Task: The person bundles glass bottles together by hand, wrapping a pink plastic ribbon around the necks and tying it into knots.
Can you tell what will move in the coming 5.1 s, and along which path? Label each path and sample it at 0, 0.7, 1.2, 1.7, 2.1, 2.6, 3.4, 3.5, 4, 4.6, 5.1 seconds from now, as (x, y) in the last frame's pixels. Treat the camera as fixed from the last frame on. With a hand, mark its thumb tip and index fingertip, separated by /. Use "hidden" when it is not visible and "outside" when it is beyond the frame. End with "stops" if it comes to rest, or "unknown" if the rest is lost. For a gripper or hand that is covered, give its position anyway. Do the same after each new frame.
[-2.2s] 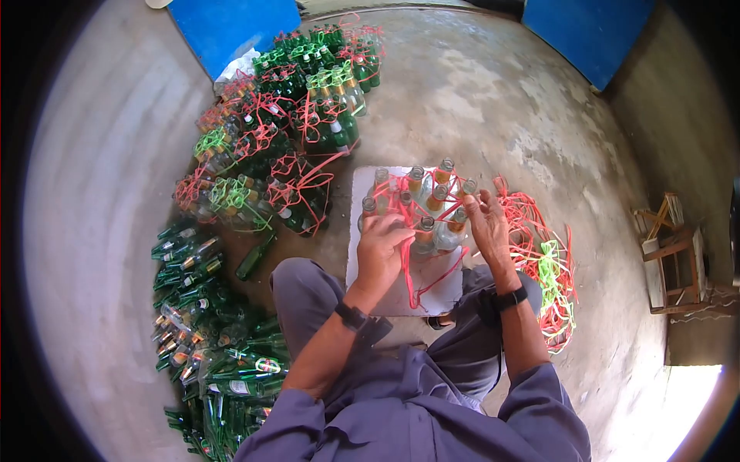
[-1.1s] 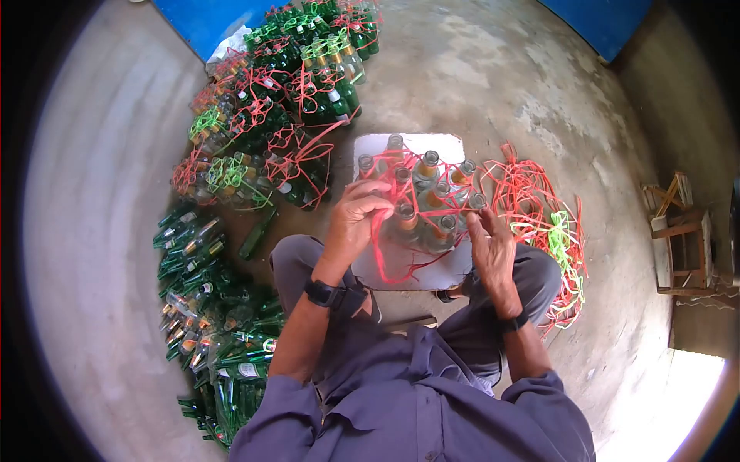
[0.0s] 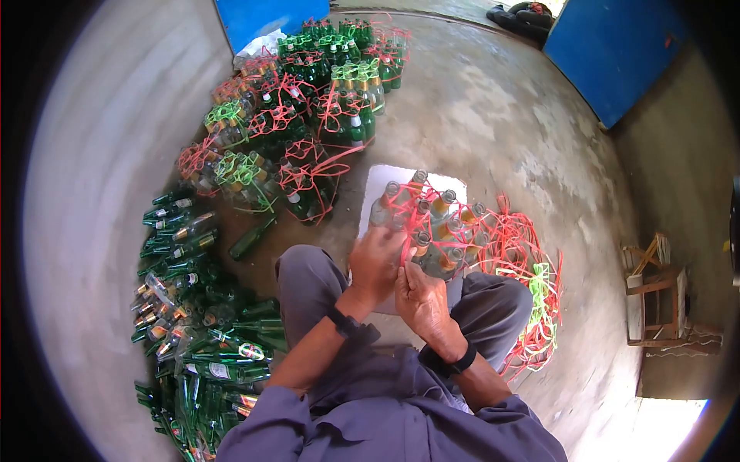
pink plastic ribbon: (408, 237) (412, 233) (418, 223) (420, 221) (424, 218) stops
left hand: (409, 252)/(407, 235) (417, 251)/(410, 225) (404, 240)/(409, 219) (405, 228)/(410, 224) (408, 233)/(411, 224) (413, 221)/(413, 217) stops
right hand: (401, 270)/(404, 275) (410, 270)/(412, 273) (423, 247)/(421, 251) (433, 236)/(427, 248) (441, 215)/(433, 224) (425, 201)/(419, 214) (439, 225)/(439, 226) (440, 226)/(439, 223) (435, 219)/(440, 217) (429, 220)/(433, 218) (425, 226)/(424, 223)

